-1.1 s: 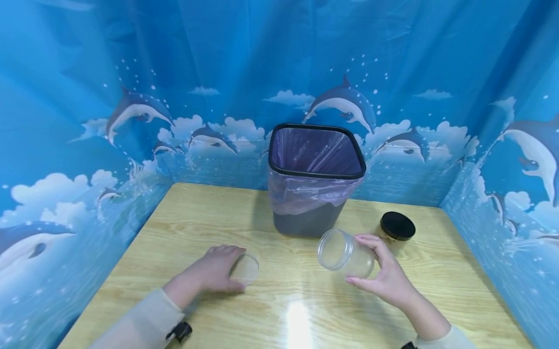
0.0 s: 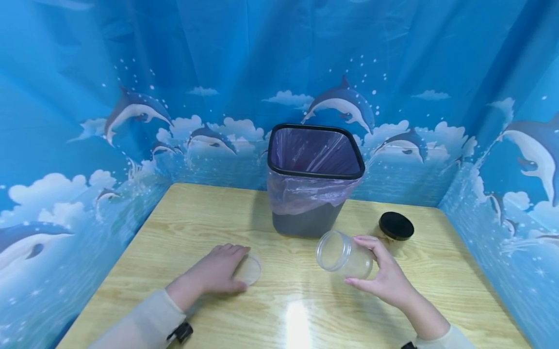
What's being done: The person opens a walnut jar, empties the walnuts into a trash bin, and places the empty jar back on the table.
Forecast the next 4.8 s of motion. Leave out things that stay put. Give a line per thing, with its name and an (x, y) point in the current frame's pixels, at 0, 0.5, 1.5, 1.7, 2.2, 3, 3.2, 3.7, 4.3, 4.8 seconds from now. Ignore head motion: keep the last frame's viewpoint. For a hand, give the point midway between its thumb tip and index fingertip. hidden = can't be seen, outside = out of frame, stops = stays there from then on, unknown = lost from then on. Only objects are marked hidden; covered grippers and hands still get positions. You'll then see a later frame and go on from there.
clear empty plastic jar: (345, 255) (343, 254) (341, 255) (339, 255) (336, 255) (331, 258) (331, 258) (328, 259) stops
translucent round jar lid: (247, 269) (255, 261) (273, 257) (277, 256) (283, 255) (287, 256) (288, 256) (291, 255) (299, 256) (300, 256)
left hand: (248, 266) (255, 258) (274, 254) (277, 253) (283, 252) (290, 253) (293, 252) (301, 251) (309, 256) (309, 258)
right hand: (349, 261) (348, 260) (344, 261) (344, 261) (340, 261) (335, 262) (334, 262) (328, 264) (323, 265) (322, 266)

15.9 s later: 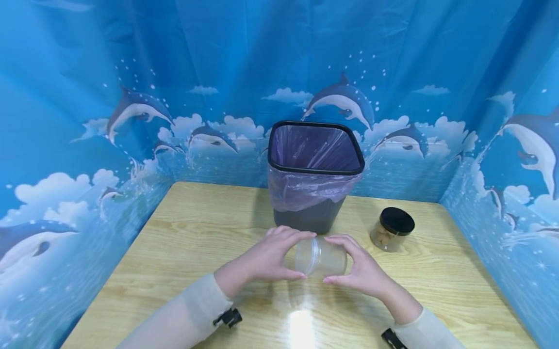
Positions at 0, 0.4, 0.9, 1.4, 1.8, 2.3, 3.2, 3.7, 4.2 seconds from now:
clear empty plastic jar: (328, 258) (327, 259) (326, 259) (324, 260) (323, 260) (308, 257) (269, 242) (253, 238) (242, 237)
translucent round jar lid: (305, 255) (303, 256) (302, 258) (301, 257) (300, 258) (283, 254) (248, 241) (233, 236) (230, 231)
left hand: (309, 257) (307, 257) (306, 257) (305, 257) (303, 258) (289, 253) (253, 241) (239, 235) (233, 230)
right hand: (323, 260) (322, 260) (321, 260) (319, 261) (321, 261) (331, 259) (365, 248) (386, 240) (397, 235)

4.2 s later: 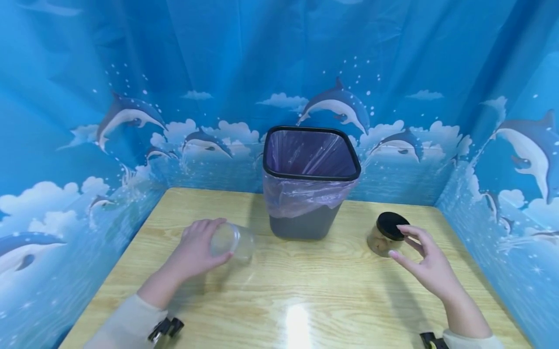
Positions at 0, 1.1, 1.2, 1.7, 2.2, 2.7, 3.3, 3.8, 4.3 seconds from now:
clear empty plastic jar: (238, 244) (229, 237) (228, 237) (224, 235) (222, 236) (222, 237) (221, 237) (217, 233) (217, 233)
translucent round jar lid: (224, 238) (222, 228) (222, 228) (221, 226) (220, 225) stops
left hand: (227, 237) (224, 225) (224, 224) (223, 224) (222, 223) (222, 222) (221, 222) (222, 221) (233, 225)
right hand: (394, 241) (408, 230) (409, 230) (410, 230) (410, 230) (409, 230) (404, 232) stops

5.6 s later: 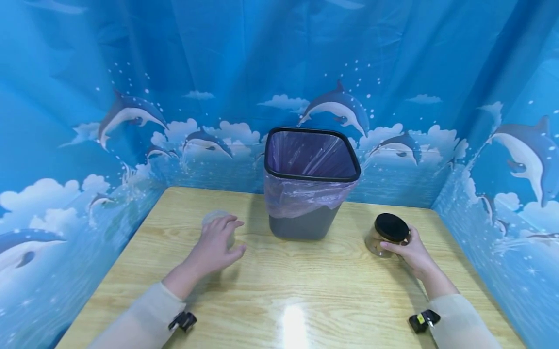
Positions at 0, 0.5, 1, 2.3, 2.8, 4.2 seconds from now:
walnut jar with black lid: (387, 236) (386, 237) (385, 240) (379, 238) (376, 241) (347, 255)
left hand: (243, 235) (250, 239) (254, 242) (276, 244) (283, 243) (311, 243)
right hand: (394, 233) (392, 235) (391, 237) (385, 233) (381, 237) (350, 250)

